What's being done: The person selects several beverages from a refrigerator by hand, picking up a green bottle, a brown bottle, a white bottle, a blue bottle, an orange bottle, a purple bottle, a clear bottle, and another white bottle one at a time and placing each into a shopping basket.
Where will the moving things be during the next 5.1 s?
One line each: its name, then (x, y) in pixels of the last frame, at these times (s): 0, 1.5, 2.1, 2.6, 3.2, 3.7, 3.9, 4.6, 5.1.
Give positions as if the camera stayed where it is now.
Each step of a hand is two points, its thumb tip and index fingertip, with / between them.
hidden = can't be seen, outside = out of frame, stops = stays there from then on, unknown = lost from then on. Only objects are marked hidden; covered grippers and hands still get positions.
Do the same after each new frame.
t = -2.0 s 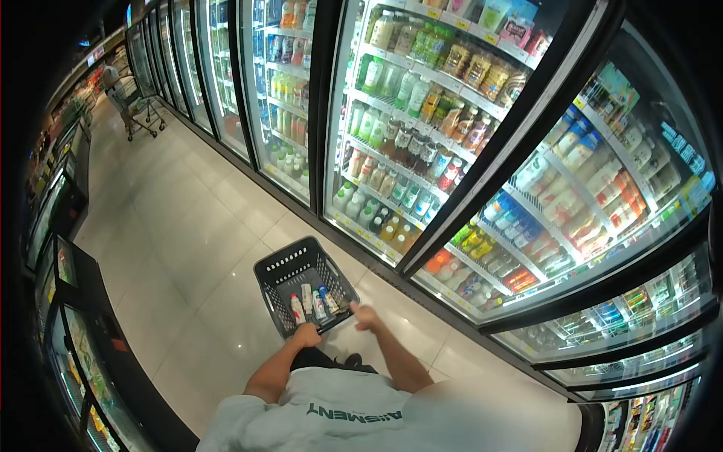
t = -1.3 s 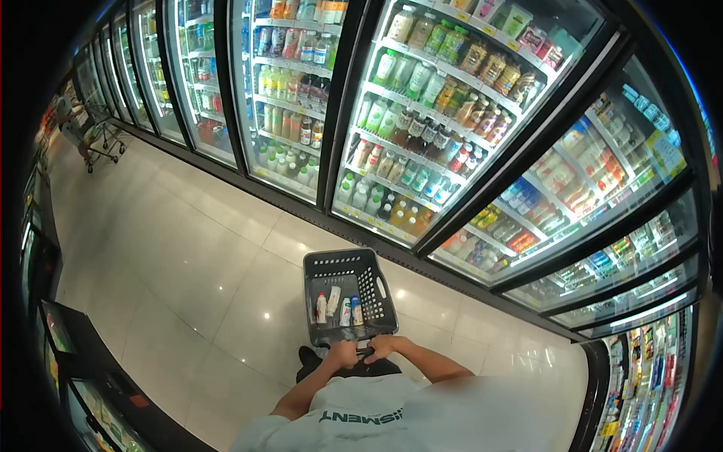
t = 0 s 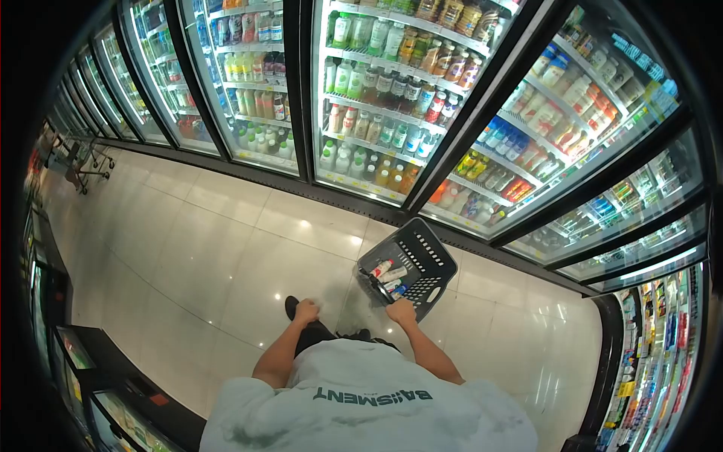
black shopping basket: (407, 269) (387, 274) stops
black-framed glass fridge door: (395, 96) (395, 96) (395, 96) (409, 72) (393, 71) (468, 83) (518, 82) (485, 65) (402, 39)
green bottle with green cap: (429, 8) (429, 8) (429, 8) (429, 8) (429, 8) (429, 8) outside outside (252, 86)
left hand: (317, 308)/(315, 304) (234, 246)/(235, 249) (217, 211)/(217, 212) (215, 194)/(216, 197) (234, 204)/(233, 205) (358, 17)/(361, 12) (402, 1)/outside outside (250, 76)/(249, 61)
right hand: (392, 307)/(397, 306) (354, 187)/(366, 191) (297, 64)/(312, 62) (298, 64)/(310, 64) (279, 101)/(292, 101) (285, 139)/(298, 138) (289, 151)/(299, 152) (284, 138)/(294, 137) (284, 102)/(294, 99)

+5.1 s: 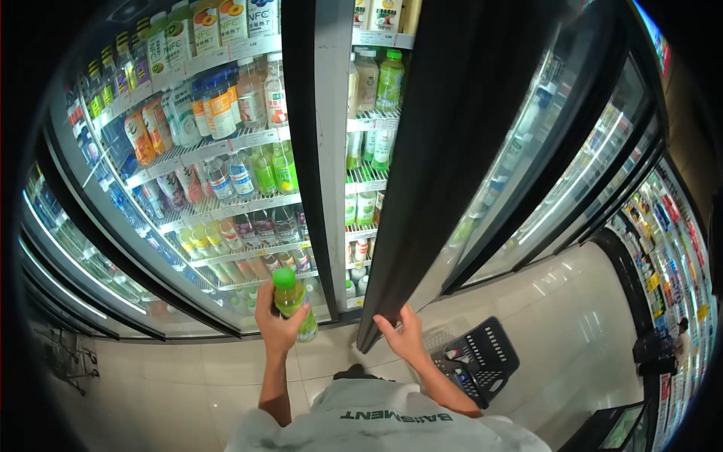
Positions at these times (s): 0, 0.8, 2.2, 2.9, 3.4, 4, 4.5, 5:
black-framed glass fridge door: (463, 169) (427, 165) (427, 165) (434, 205) (472, 231) (491, 243) (586, 231) (586, 257)
green bottle with green cap: (293, 303) (363, 330) (466, 375) hidden hidden hidden hidden hidden
left hand: (307, 308)/(280, 280) (369, 347)/(364, 297) (302, 169)/(279, 170) (354, 185)/(336, 179) (444, 317)/(413, 297) (476, 374)/(461, 350) (506, 390)/(515, 376) (465, 118)/(448, 91)
right hand: (378, 318)/(386, 308) (363, 324)/(377, 323) (471, 382)/(469, 385) (492, 382)/(488, 384) (478, 373)/(478, 372) (474, 376)/(474, 366) (539, 386)/(529, 365) (518, 397)/(522, 378)

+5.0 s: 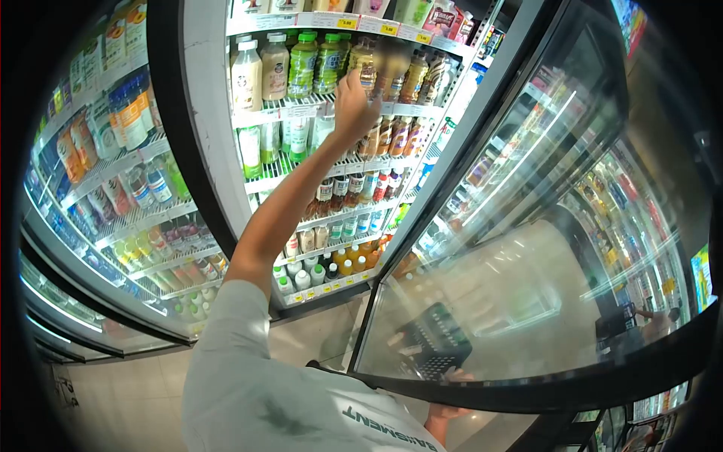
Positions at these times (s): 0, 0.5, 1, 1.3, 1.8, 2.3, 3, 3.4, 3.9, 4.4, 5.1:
black-framed glass fridge door: (531, 243) (533, 242) (511, 234) (429, 156) (340, 159) (327, 173) (327, 173) (327, 173) (327, 173) (331, 175) (327, 187)
brown bottle with dark cap: (363, 63) (365, 64) (248, 203) (214, 323) (235, 354) (300, 333) (447, 358) (429, 372) (426, 339) stops
left hand: (378, 98)/(357, 69) (374, 79)/(353, 60) (260, 225)/(231, 196) (223, 334)/(203, 314) (248, 366)/(226, 344) (300, 352)/(293, 318) (240, 144)/(199, 131) (216, 152)/(188, 141) (215, 156)/(188, 157) (240, 183)/(218, 175) (264, 313)/(270, 293)
right hand: (453, 405)/(458, 382) (457, 407)/(452, 382) (415, 392)/(416, 365) (317, 340)/(319, 327) (249, 255)/(259, 224) (302, 330)/(317, 320) (447, 352)/(455, 355) (426, 370)/(429, 376) (426, 375)/(425, 378) (415, 307)/(414, 309) (322, 335)/(324, 310)

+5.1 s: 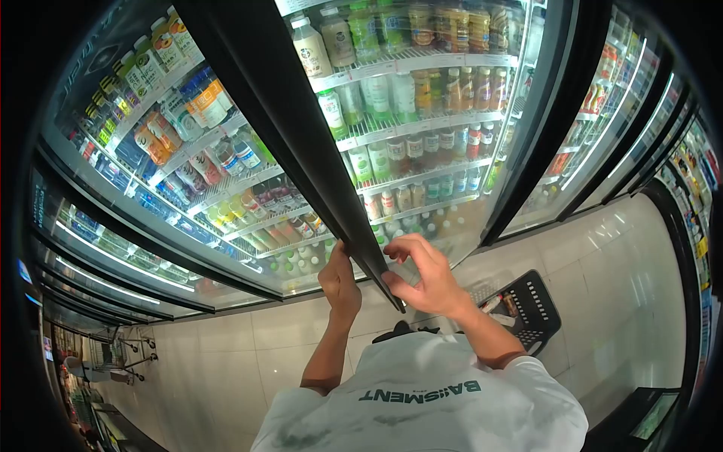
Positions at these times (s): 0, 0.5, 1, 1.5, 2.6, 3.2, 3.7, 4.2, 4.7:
black-framed glass fridge door: (412, 141) (566, 180) (595, 187) (600, 175) (418, 122) (430, 129) stops
white bottle with green base: (403, 97) (403, 97) (404, 93) (420, 87) (303, 308) (437, 284) (511, 315) (480, 320) (480, 320)
left hand: (338, 253)/(346, 235) (377, 272)/(390, 281) (417, 101)/(393, 86) (412, 89)/(399, 75) (308, 304)/(292, 291) (416, 285)/(404, 248) (371, 374)/(367, 375) (382, 377)/(379, 375) (389, 402)/(390, 402)
right hand: (390, 275)/(394, 249) (440, 340)/(482, 261) (491, 352)/(528, 308) (474, 358)/(517, 302) (330, 210)/(336, 183) (442, 272)/(456, 269) (521, 317)/(532, 318) (500, 348)/(504, 347) (507, 336)/(505, 344)

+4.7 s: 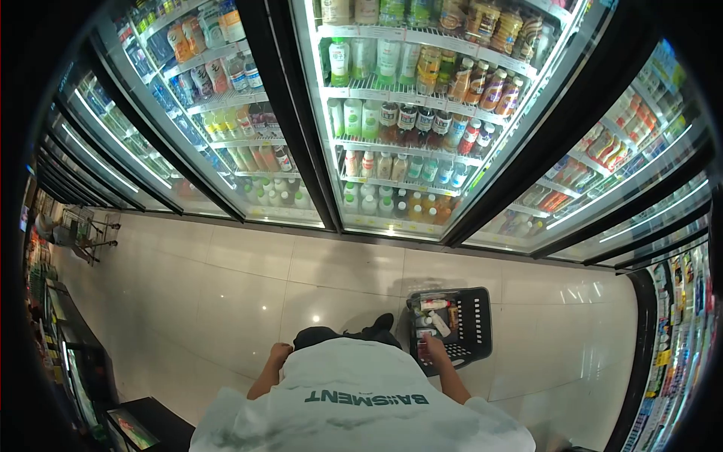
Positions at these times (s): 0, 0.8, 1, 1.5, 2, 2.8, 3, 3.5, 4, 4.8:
black shopping basket: (451, 328) (418, 336) (402, 338) (372, 323) (335, 287) (308, 302) (305, 301) (311, 306) (319, 301) (319, 301)
black-framed glass fridge door: (232, 102) (232, 102) (232, 102) (232, 102) (232, 102) (244, 94) (246, 99) (229, 115) (252, 132) (213, 199)
left hand: (291, 348)/(292, 349) (257, 382)/(259, 381) (254, 388)/(257, 387) (249, 378)/(250, 379) (186, 285)/(189, 286) (147, 126)/(143, 119) (148, 127)/(146, 122) (133, 154)/(130, 146) (137, 189)/(151, 194) (195, 44)/(189, 33)
right hand: (425, 334)/(421, 342) (392, 351)/(396, 354) (373, 362)/(382, 362) (330, 341)/(334, 337) (288, 311)/(298, 312) (249, 300)/(262, 308) (239, 303)/(255, 306) (236, 308)/(249, 307) (150, 239)/(158, 230) (98, 238)/(108, 235)

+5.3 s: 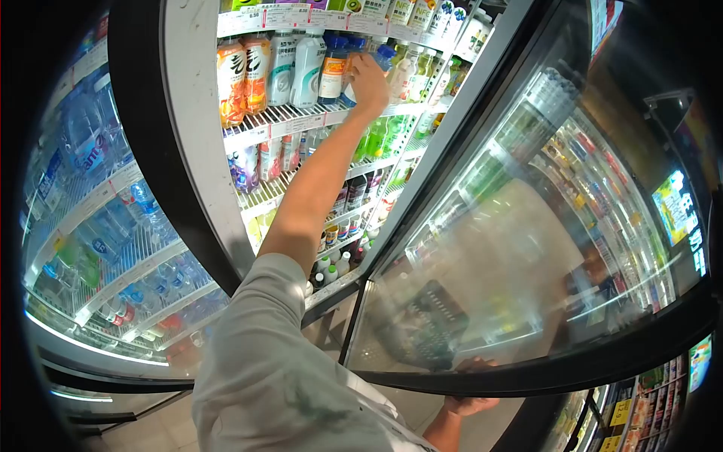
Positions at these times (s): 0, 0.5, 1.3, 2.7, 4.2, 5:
black-framed glass fridge door: (525, 237) (503, 214) (302, 168) (302, 168) (373, 214) (503, 219)
blue-capped bottle with orange label: (368, 75) (336, 183) (283, 348) (430, 351) hidden hidden
left hand: (379, 77)/(361, 55) (361, 206)/(309, 172) (303, 362)/(269, 332) (249, 234)/(223, 218) (361, 377)/(354, 352) (440, 327)/(439, 303)
right hand: (480, 398)/(475, 374) (454, 386)/(455, 343) (288, 332)/(285, 301) (433, 347)/(431, 350) (453, 352)/(449, 350) (499, 371)/(542, 353)

